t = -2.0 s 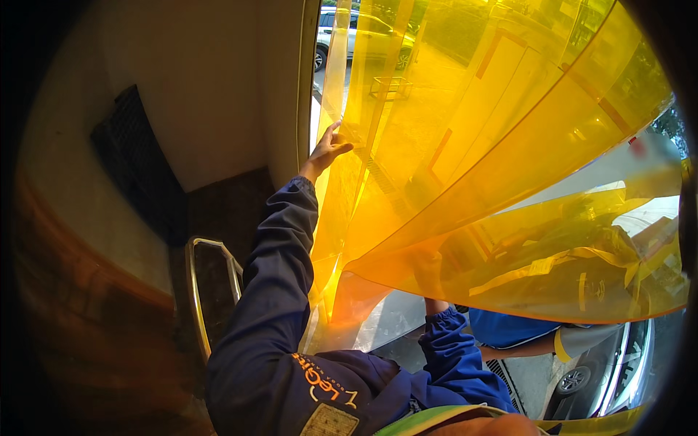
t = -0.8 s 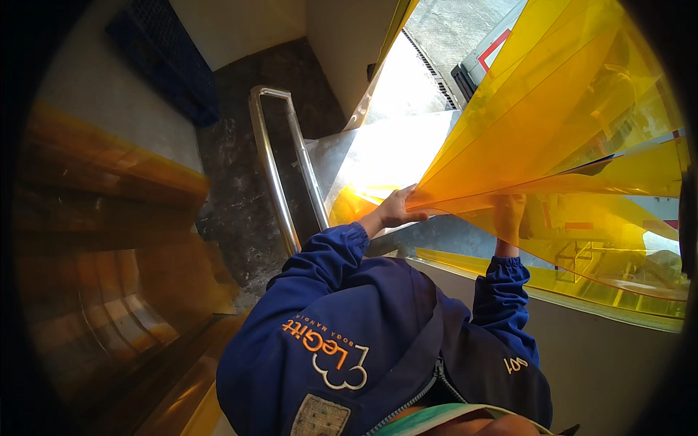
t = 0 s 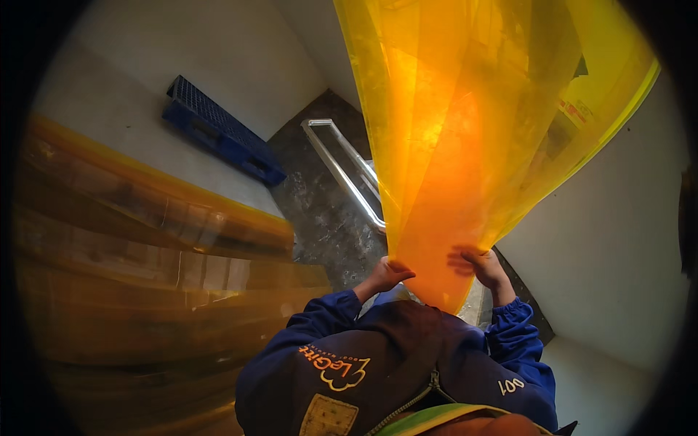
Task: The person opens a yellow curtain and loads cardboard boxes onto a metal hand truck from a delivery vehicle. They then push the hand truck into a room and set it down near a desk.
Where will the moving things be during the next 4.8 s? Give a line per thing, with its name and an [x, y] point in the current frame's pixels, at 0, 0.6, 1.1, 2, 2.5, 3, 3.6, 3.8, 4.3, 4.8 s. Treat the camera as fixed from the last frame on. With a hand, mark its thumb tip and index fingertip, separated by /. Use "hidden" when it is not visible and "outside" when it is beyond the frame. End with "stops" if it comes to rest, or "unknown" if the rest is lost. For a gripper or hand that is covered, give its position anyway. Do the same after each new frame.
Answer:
yellow plastic strip curtain: [458, 131] [378, 119] [439, 94] [499, 84] [492, 123] [446, 142] [416, 163] [408, 167] [416, 163] [421, 183]
metal hand truck: [365, 185] [365, 185] [365, 185] [342, 126] [331, 139] [307, 146] [288, 154] [282, 158] [283, 158] [282, 164]
left hand: [413, 275]/[410, 271] [315, 186]/[315, 189] [344, 155]/[345, 158] [325, 158]/[325, 157] [307, 184]/[308, 181] [289, 195]/[293, 188] [271, 200]/[276, 193] [267, 202]/[270, 195] [260, 209]/[263, 205] [254, 216]/[258, 210]
right hand: [462, 253]/[455, 245] [351, 230]/[370, 203] [348, 206]/[360, 196] [365, 239]/[378, 228] [356, 257]/[369, 251] [343, 264]/[350, 257] [307, 273]/[316, 267] [299, 275]/[309, 271] [295, 287]/[306, 288] [293, 293]/[304, 295]

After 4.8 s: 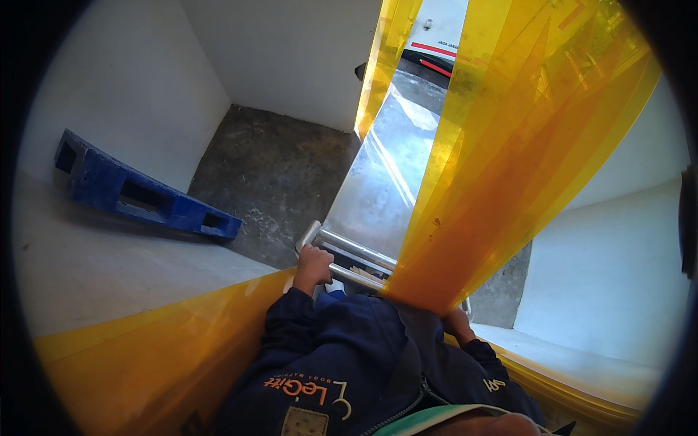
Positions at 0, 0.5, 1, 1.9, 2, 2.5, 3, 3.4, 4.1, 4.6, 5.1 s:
yellow plastic strip curtain: [513, 158] [499, 183] [501, 201] [490, 214] [488, 213] [481, 200] [471, 197] [468, 203] [475, 197] [484, 176] [507, 139]
metal hand truck: [384, 185] [375, 211] [370, 217] [365, 221] [366, 219] [367, 210] [372, 205] [373, 202] [374, 204] [370, 209] [371, 214]
left hand: [328, 277]/[327, 267] [320, 301]/[321, 294] [320, 314]/[321, 308] [317, 330]/[318, 325] [317, 325]/[317, 322] [315, 327]/[315, 322] [314, 327]/[315, 323] [311, 328]/[314, 322] [316, 316]/[319, 311] [324, 300]/[326, 295] [317, 292]/[321, 282]
right hand: [434, 314]/[438, 308] [438, 336]/[436, 332] [438, 348]/[436, 345] [434, 371]/[431, 361] [433, 369]/[431, 359] [433, 368]/[429, 359] [426, 363]/[420, 357] [428, 362]/[424, 356] [426, 365]/[424, 359] [423, 356]/[429, 347] [418, 345]/[429, 334]

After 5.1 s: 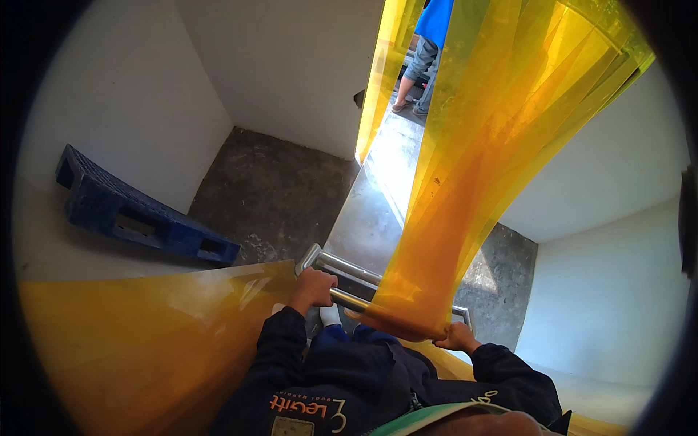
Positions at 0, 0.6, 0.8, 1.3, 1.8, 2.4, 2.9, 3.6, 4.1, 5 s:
yellow plastic strip curtain: [491, 131] [472, 170] [475, 196] [472, 188] [509, 133] [509, 133] [509, 133] [509, 133] [505, 143] [551, 210]
metal hand truck: [376, 213] [386, 238] [395, 248] [420, 255] [458, 256] [472, 234] [467, 224] [474, 241] [454, 241] [446, 275]
left hand: [328, 298]/[331, 288] [346, 310]/[343, 302] [345, 303]/[341, 295] [329, 279]/[328, 272] [367, 276]/[370, 259] [457, 316]/[442, 315] [461, 313]/[440, 313] [466, 319]/[463, 316] [446, 321]/[430, 331] [443, 316]/[430, 329]
right hand: [434, 344]/[444, 333] [448, 345]/[457, 335] [447, 342]/[455, 330] [432, 331]/[440, 317] [442, 334]/[434, 322] [470, 315]/[464, 302] [493, 302]/[493, 300] [503, 193]/[491, 198] [474, 156]/[457, 165] [443, 251]/[414, 311]

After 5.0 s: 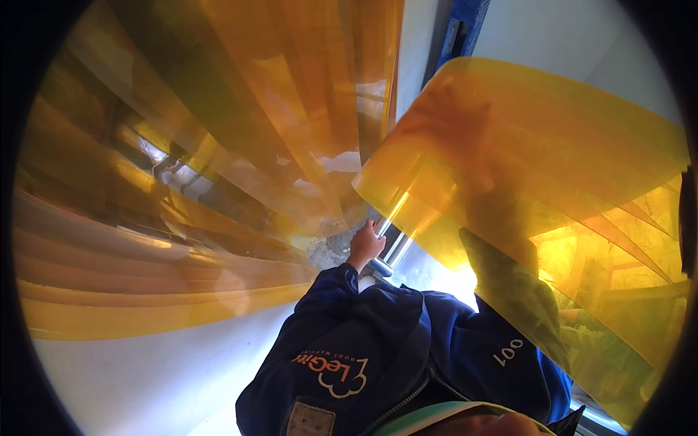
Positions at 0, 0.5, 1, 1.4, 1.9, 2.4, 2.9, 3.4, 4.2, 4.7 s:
yellow plastic strip curtain: [545, 196] [534, 250] [518, 312] [517, 302] [438, 287] [478, 283] [530, 296] [589, 111] [475, 14] [429, 46]
metal hand truck: [425, 245] [447, 258] [471, 279] [462, 281] [429, 279] [441, 270] [480, 276] [484, 305] [481, 286] [488, 288]
left hand: [383, 236]/[372, 222] [384, 240]/[376, 230] [377, 233]/[372, 216] [379, 237]/[384, 213] [393, 253]/[392, 231] [392, 247]/[384, 230] [375, 231]/[374, 221] [399, 292]/[396, 268] [347, 120]/[346, 118] [368, 241]/[357, 220]
right hand: [492, 123]/[451, 104] [482, 179]/[456, 164] [460, 326]/[452, 322] [445, 387]/[445, 390] [396, 341]/[399, 333] [421, 358]/[425, 357] [434, 346]/[436, 343] [456, 360]/[455, 358] [469, 312]/[470, 309] [483, 348]/[482, 347]

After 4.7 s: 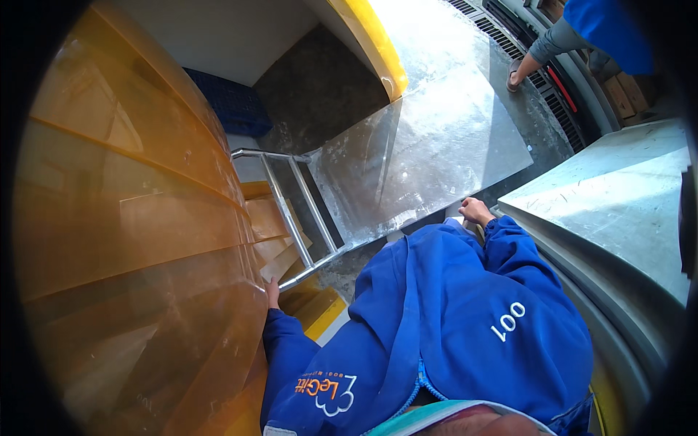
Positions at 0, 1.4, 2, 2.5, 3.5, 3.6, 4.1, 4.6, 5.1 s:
yellow plastic strip curtain: [136, 229] [145, 216] [240, 240] stops
metal hand truck: [404, 163] [387, 167] [389, 162] [371, 174] [365, 182] [359, 180] [349, 177] [334, 175] [342, 173]
cardboard yeast box: hidden hidden [485, 82] [485, 82] [431, 172] [423, 177] [386, 203] [361, 194] [382, 203]
left hand: [274, 278]/[259, 276] [283, 282]/[259, 277] [284, 278]/[259, 278] [336, 271]/[323, 254] [298, 233]/[288, 232] stops
right hand: [460, 210]/[464, 206] [413, 232]/[418, 229] [461, 228]/[466, 227] [469, 252]/[474, 250] [437, 148]/[457, 140] [431, 154]/[451, 146] [409, 197]/[430, 190] [358, 212]/[356, 198] [409, 208]/[426, 202]

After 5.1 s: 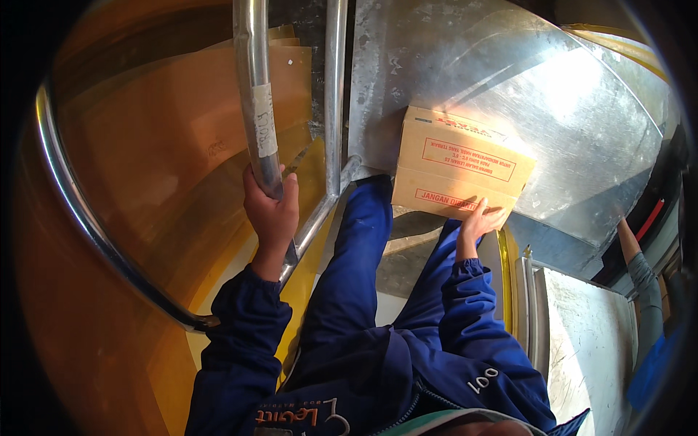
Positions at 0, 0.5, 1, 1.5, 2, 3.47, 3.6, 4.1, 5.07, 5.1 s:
metal hand truck: [464, 98] [472, 112] [476, 100] [453, 84] [424, 60] [368, 70] [372, 73] [469, 95] [482, 121] [482, 121]
cardboard yeast box: [461, 166] [458, 168] [462, 170] [457, 167] [457, 167] [457, 167] [457, 167] [458, 178] [472, 178] [472, 178]
cardboard yeast box: hidden hidden [642, 147] [642, 147] [541, 83] [447, 41] [447, 38] [473, 50] [471, 70] [469, 70]
left hand: [292, 175]/[267, 159] [281, 178]/[258, 162] [287, 163]/[261, 144] [281, 114]/[261, 92] [281, 121]/[259, 103] [287, 120]/[264, 101] [287, 117]/[263, 98] [284, 110]/[263, 92] [456, 104]/[446, 50] [456, 96]/[439, 39]
right hand: [485, 196]/[505, 203] [451, 203]/[433, 189] [437, 217]/[434, 211] [566, 168]/[570, 158] [585, 100]/[581, 99] outside outside [438, 182]/[466, 157] [558, 175]/[568, 163] [573, 159]/[583, 147]

